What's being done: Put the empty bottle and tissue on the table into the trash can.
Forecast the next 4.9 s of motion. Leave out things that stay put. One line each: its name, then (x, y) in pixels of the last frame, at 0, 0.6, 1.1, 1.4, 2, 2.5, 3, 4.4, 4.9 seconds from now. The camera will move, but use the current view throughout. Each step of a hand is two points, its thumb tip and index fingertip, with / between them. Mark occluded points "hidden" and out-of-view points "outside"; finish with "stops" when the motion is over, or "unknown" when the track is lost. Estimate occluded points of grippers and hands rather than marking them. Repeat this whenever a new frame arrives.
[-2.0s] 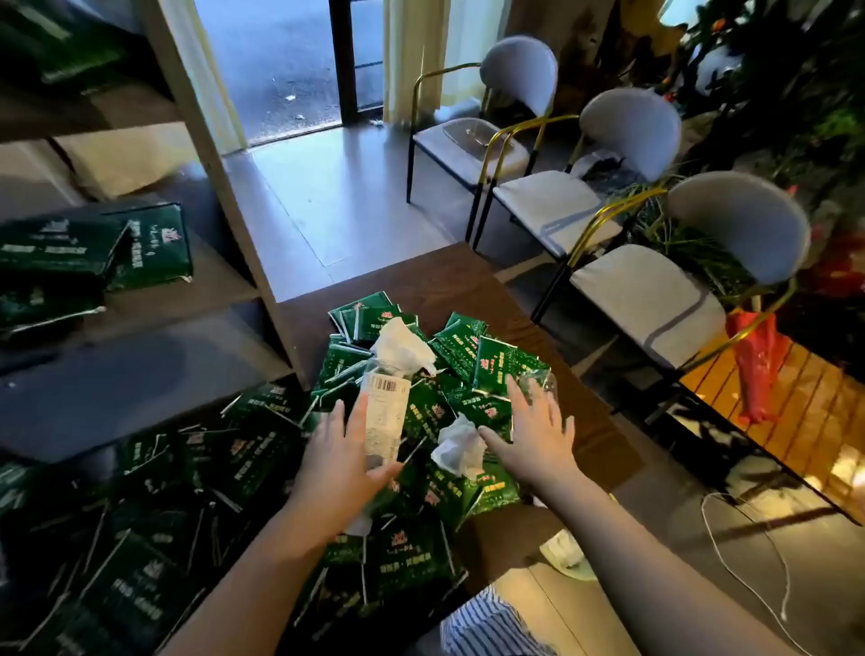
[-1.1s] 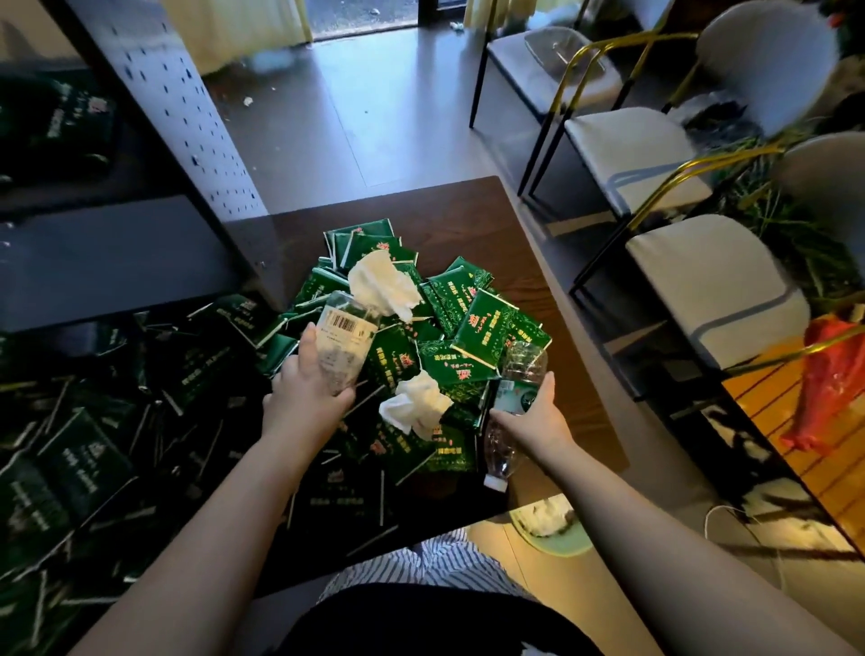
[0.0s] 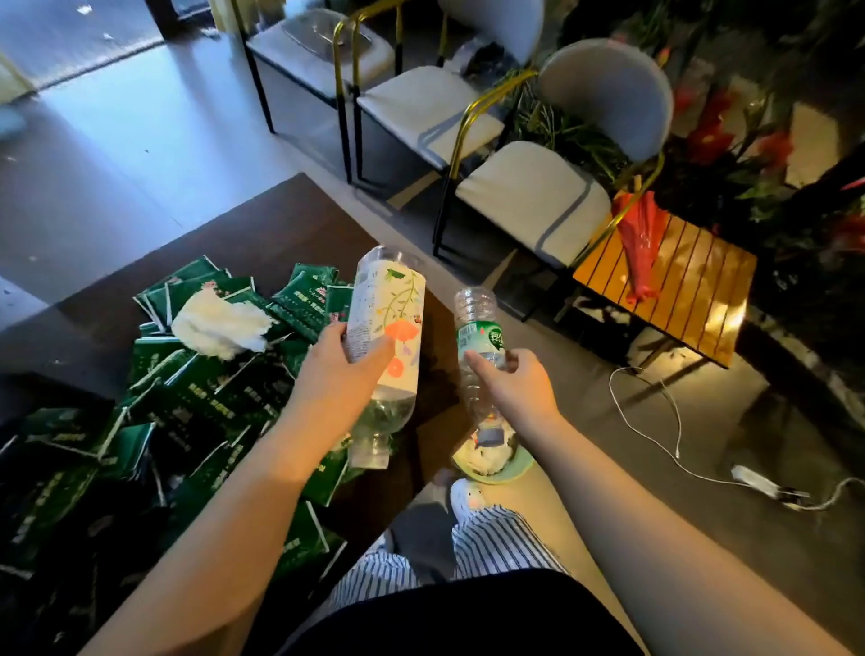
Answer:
plastic bottle with white peach label: (384, 352) (525, 388) (500, 448) (485, 454) (473, 436) stops
clear bottle with green label: (482, 360) (574, 405) (551, 455) (536, 461) (497, 452) stops
large crumpled white tissue: (220, 325) (220, 325) (220, 325) (220, 325) (220, 325) (220, 325) (220, 325) (251, 317) (434, 268)
small crumpled white tissue: (313, 423) (313, 423) (313, 423) (313, 423) (313, 423) (313, 423) (313, 423) (305, 392) (481, 327)
left hand: (389, 332)/(358, 322) (592, 361)/(543, 370) (549, 420)/(533, 441) (543, 426)/(523, 444) (535, 418)/(506, 425) (523, 364)/(503, 353) (317, 372)/(307, 349) (236, 319)/(221, 291) (418, 268)/(430, 242)
right hand: (468, 348)/(502, 355) (609, 376)/(610, 397) (586, 431)/(591, 448) (573, 429)/(581, 450) (574, 433)/(581, 432) (518, 365)/(530, 357) (362, 399)/(378, 364) (310, 386)/(311, 376) (494, 308)/(495, 301)

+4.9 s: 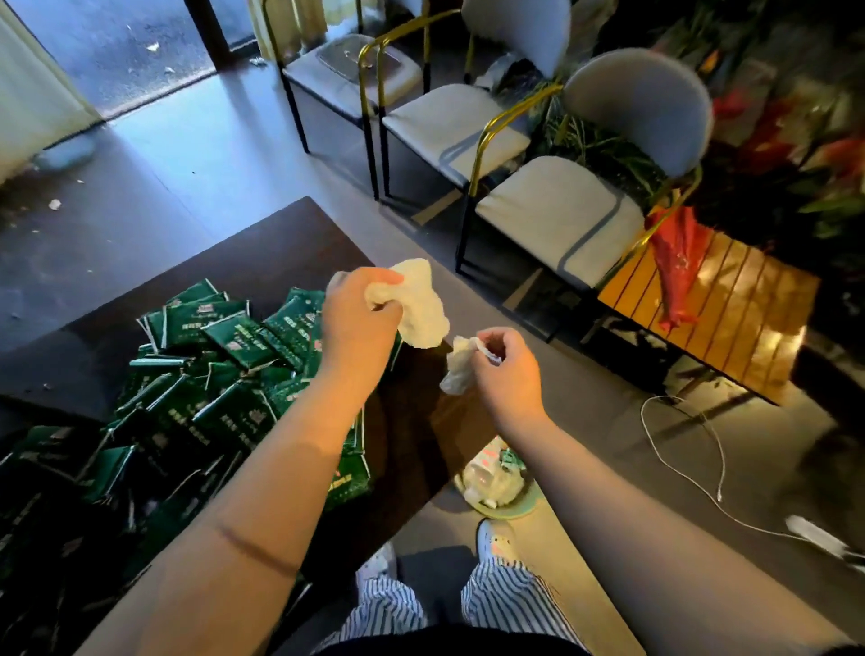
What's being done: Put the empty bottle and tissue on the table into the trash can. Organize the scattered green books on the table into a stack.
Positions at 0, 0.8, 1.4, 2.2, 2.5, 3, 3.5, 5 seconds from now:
large crumpled white tissue: (414, 302) (513, 462) (476, 448) (512, 455) stops
small crumpled white tissue: (461, 365) (561, 468) (542, 465) (544, 456) hidden hidden hidden hidden
left hand: (386, 304)/(398, 278) (524, 469)/(512, 453) (518, 483)/(505, 465) (532, 463)/(523, 438) (548, 416)/(548, 403) (461, 339)/(456, 311) (220, 347)/(194, 314) (86, 421)/(55, 370)
right hand: (474, 346)/(475, 339) (579, 475)/(574, 469) (538, 476)/(539, 471) (545, 465)/(546, 453) (557, 404)/(552, 410) (470, 320)/(463, 322) (223, 331)/(231, 332) (58, 411)/(100, 385)

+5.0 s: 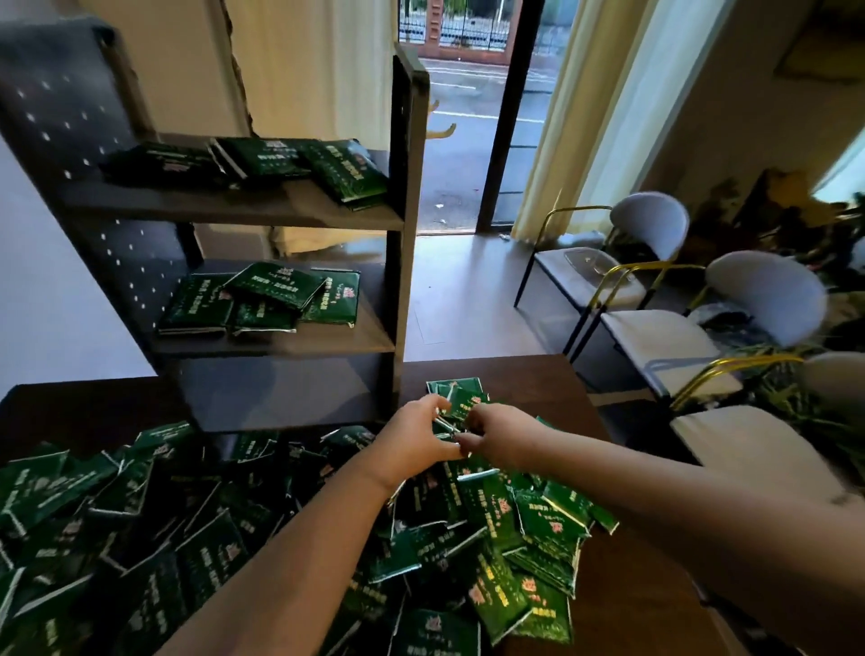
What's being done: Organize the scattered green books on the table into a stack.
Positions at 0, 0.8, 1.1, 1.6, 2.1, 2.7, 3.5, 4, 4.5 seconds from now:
bunch of green booklets: hidden hidden hidden hidden hidden (563, 539) (549, 550) (553, 563) (554, 577)
left hand: (464, 450)/(449, 405) (430, 505)/(425, 446) (448, 522)/(455, 466) (461, 607)/(459, 542) (499, 601)/(490, 521) (549, 561)/(546, 509) (543, 565)/(546, 534) (543, 567)/(517, 501) (538, 569)/(533, 520)
right hand: (456, 435)/(469, 429) (429, 495)/(450, 456) (442, 509)/(465, 467) (506, 594)/(544, 554) (527, 555)/(577, 525) (575, 509)/(598, 510) (547, 532)/(583, 514) (555, 552)/(596, 527) (574, 558)/(591, 543)

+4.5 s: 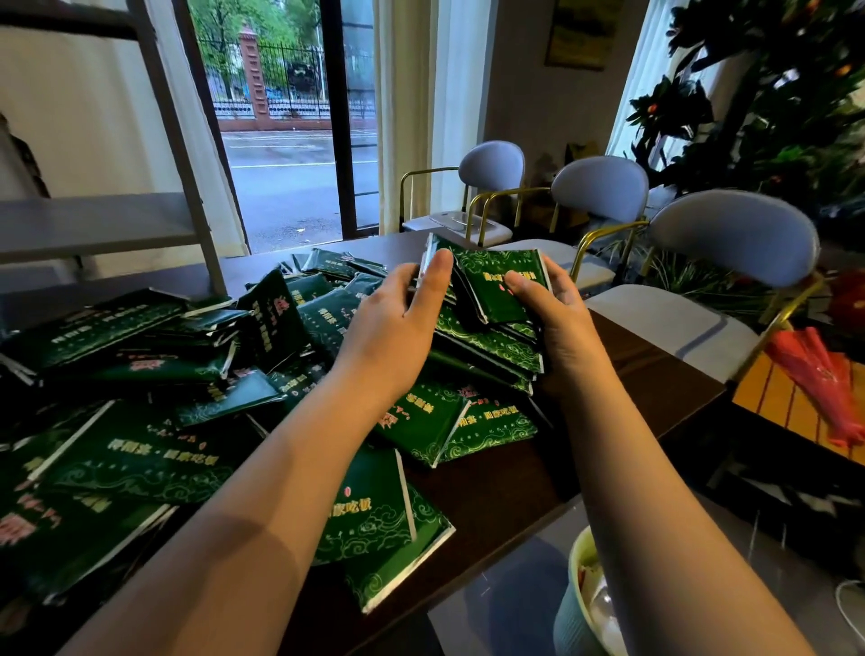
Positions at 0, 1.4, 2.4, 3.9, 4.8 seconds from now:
bunch of green booklets: (484, 308) (455, 314) (494, 330) (539, 380) (536, 393)
left hand: (449, 252)/(436, 263) (469, 303)/(441, 278) (492, 383)/(469, 293) (522, 417)/(531, 305) (544, 429)/(548, 329)
right hand: (502, 283)/(516, 261) (471, 298)/(468, 285) (504, 326)/(562, 236) (605, 341)/(604, 312) (613, 328)/(584, 322)

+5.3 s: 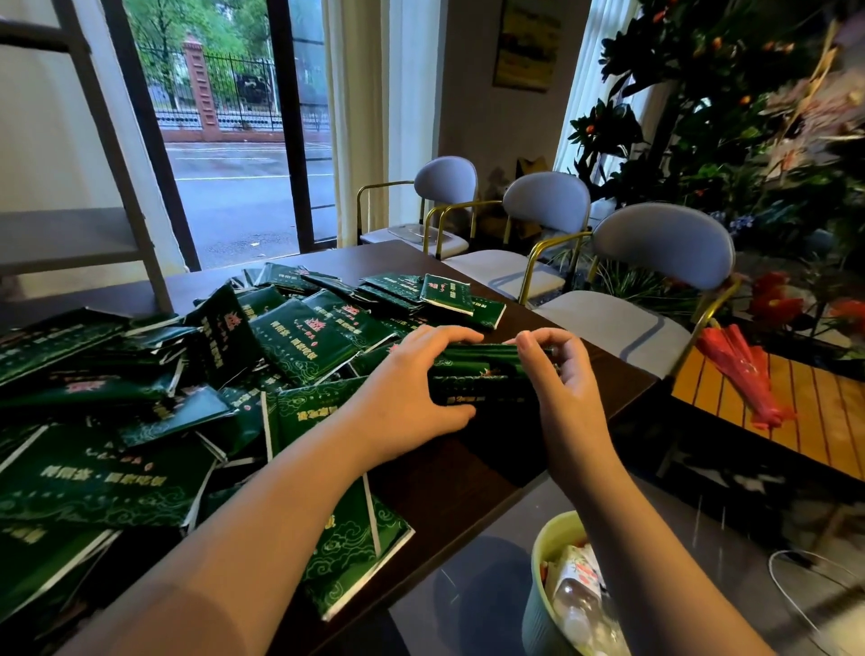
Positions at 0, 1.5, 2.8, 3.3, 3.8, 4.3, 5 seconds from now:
bunch of green booklets: (481, 379) (591, 359) stops
bunch of green booklets: (432, 299) (432, 299) (419, 287) (415, 291) (426, 290) (442, 247) (417, 267)
left hand: (473, 409)/(485, 330) (614, 412)/(598, 376) (417, 300)/(402, 260) (409, 293)/(408, 297) (417, 296)/(414, 269) (416, 253)/(397, 254) (429, 302)/(402, 246)
right hand: (516, 343)/(520, 334) (627, 348)/(614, 350) (434, 266)/(470, 291) (418, 276)/(464, 295) (416, 290)/(458, 281) (431, 246)/(463, 231) (420, 233)/(417, 235)

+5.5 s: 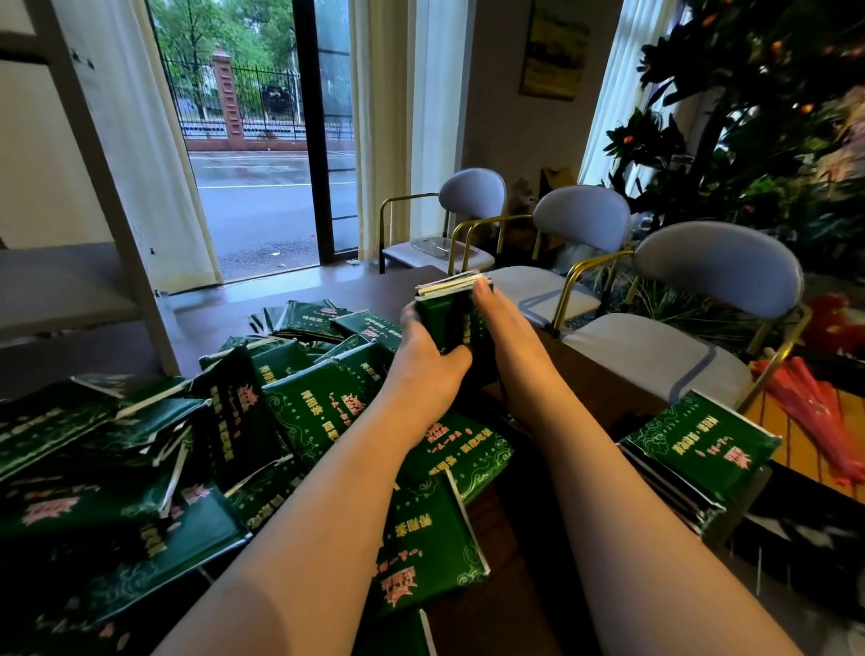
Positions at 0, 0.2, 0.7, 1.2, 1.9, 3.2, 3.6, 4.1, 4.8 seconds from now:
bunch of green booklets: (453, 319) (426, 303) (477, 332) (469, 339) (511, 302) (612, 403) stops
left hand: (461, 346)/(433, 298) (444, 315)/(424, 289) (464, 363)/(440, 314) (454, 362)/(425, 310) (488, 310)/(441, 255) (554, 375)/(501, 328) (385, 431)/(340, 342) (350, 453)/(296, 395) (397, 489)/(379, 411)
right hand: (474, 284)/(451, 285) (448, 322)/(450, 300) (500, 339)/(522, 289) (500, 361)/(487, 333) (558, 297)/(541, 300) (612, 334)/(619, 327) (500, 415)/(507, 427) (446, 426)/(481, 395) (428, 400)/(452, 376)

